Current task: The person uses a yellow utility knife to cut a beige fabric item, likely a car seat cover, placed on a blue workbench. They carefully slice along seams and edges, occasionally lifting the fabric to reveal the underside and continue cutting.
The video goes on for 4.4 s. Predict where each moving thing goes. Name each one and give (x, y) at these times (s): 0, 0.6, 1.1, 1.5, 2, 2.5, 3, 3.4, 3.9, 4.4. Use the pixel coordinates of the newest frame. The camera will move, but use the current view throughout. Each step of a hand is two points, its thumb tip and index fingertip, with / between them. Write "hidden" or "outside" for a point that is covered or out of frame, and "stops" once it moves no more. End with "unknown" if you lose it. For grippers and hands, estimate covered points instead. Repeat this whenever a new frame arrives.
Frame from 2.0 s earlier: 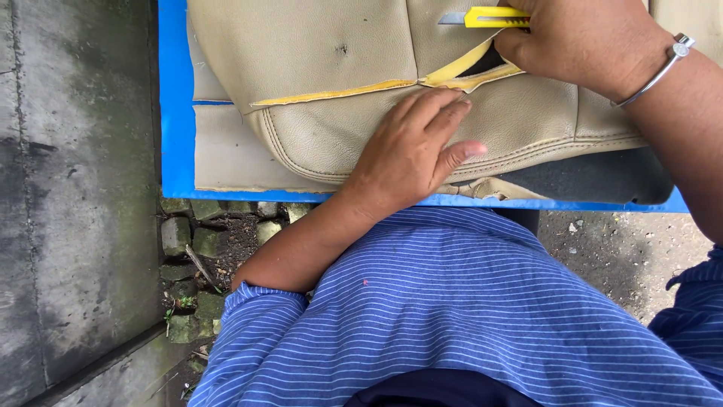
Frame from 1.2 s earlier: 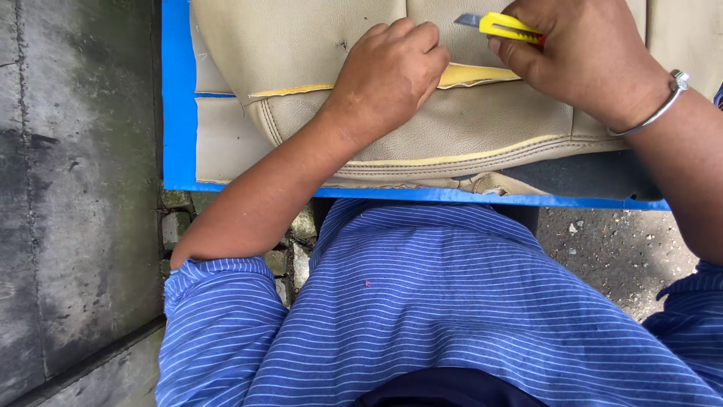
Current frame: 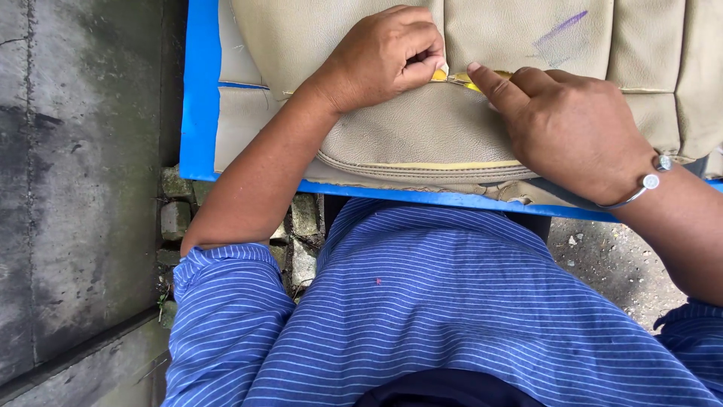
yellow utility knife: (474, 85) (474, 85) (471, 82) (469, 84) (475, 75) (469, 79) (474, 82) (469, 76) (488, 87) (494, 81)
left hand: (440, 58)/(432, 61) (439, 60)/(428, 63) (435, 49)/(424, 56) (434, 53)/(426, 58) (432, 38)/(420, 50) (432, 45)/(418, 53) (433, 41)/(423, 48) (432, 46)/(417, 52) (449, 71)/(439, 60) (460, 62)/(454, 57)
right hand: (509, 109)/(476, 66) (514, 101)/(478, 64) (507, 97)/(475, 58) (503, 102)/(474, 65) (507, 92)/(479, 55) (505, 101)/(472, 59) (511, 101)/(475, 61) (503, 98)/(471, 58) (528, 110)/(496, 63) (529, 98)/(508, 73)

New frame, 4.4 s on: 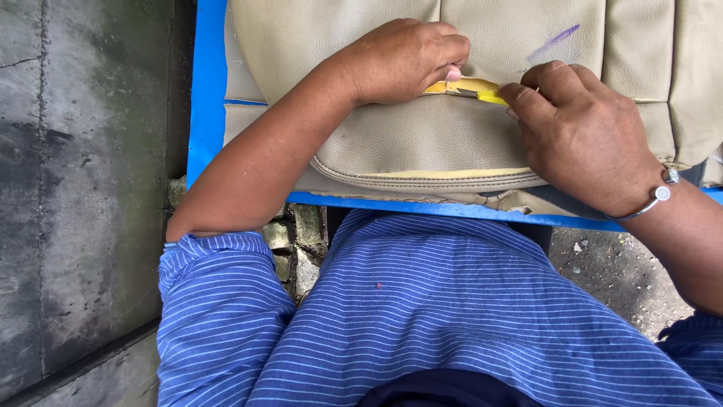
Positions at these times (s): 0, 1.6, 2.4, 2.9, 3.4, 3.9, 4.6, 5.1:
yellow utility knife: (490, 97) (502, 79) (493, 95) (489, 101) (476, 90) (493, 85) (481, 86) (495, 77)
left hand: (457, 78)/(452, 73) (423, 22)/(411, 28) (445, 97)/(443, 79) (452, 75)/(449, 74) (451, 76)/(452, 70) (451, 60)/(449, 61) (454, 70)/(455, 66) (456, 43)/(456, 44)
right hand: (525, 113)/(504, 89) (527, 93)/(513, 74) (518, 102)/(510, 88) (512, 106)/(501, 90) (504, 96)/(482, 79) (517, 89)/(502, 75) (517, 102)/(490, 76) (523, 88)/(506, 67)

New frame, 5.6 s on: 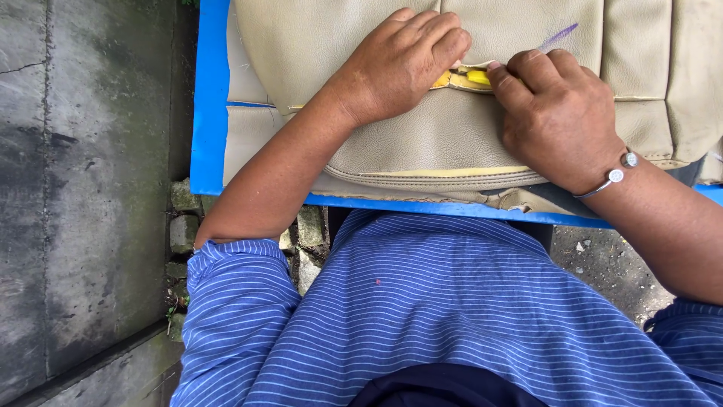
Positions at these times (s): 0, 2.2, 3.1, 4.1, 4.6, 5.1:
yellow utility knife: (479, 77) hidden (467, 24) outside (441, 13) outside
beige leather seat cover: (483, 51) (474, 59) (447, 83) (433, 53) (423, 55) (434, 51)
left hand: (455, 54)/(455, 51) (383, 104)/(396, 40) (410, 90)/(397, 41) (333, 58)/(317, 30) (312, 15)/outside unknown

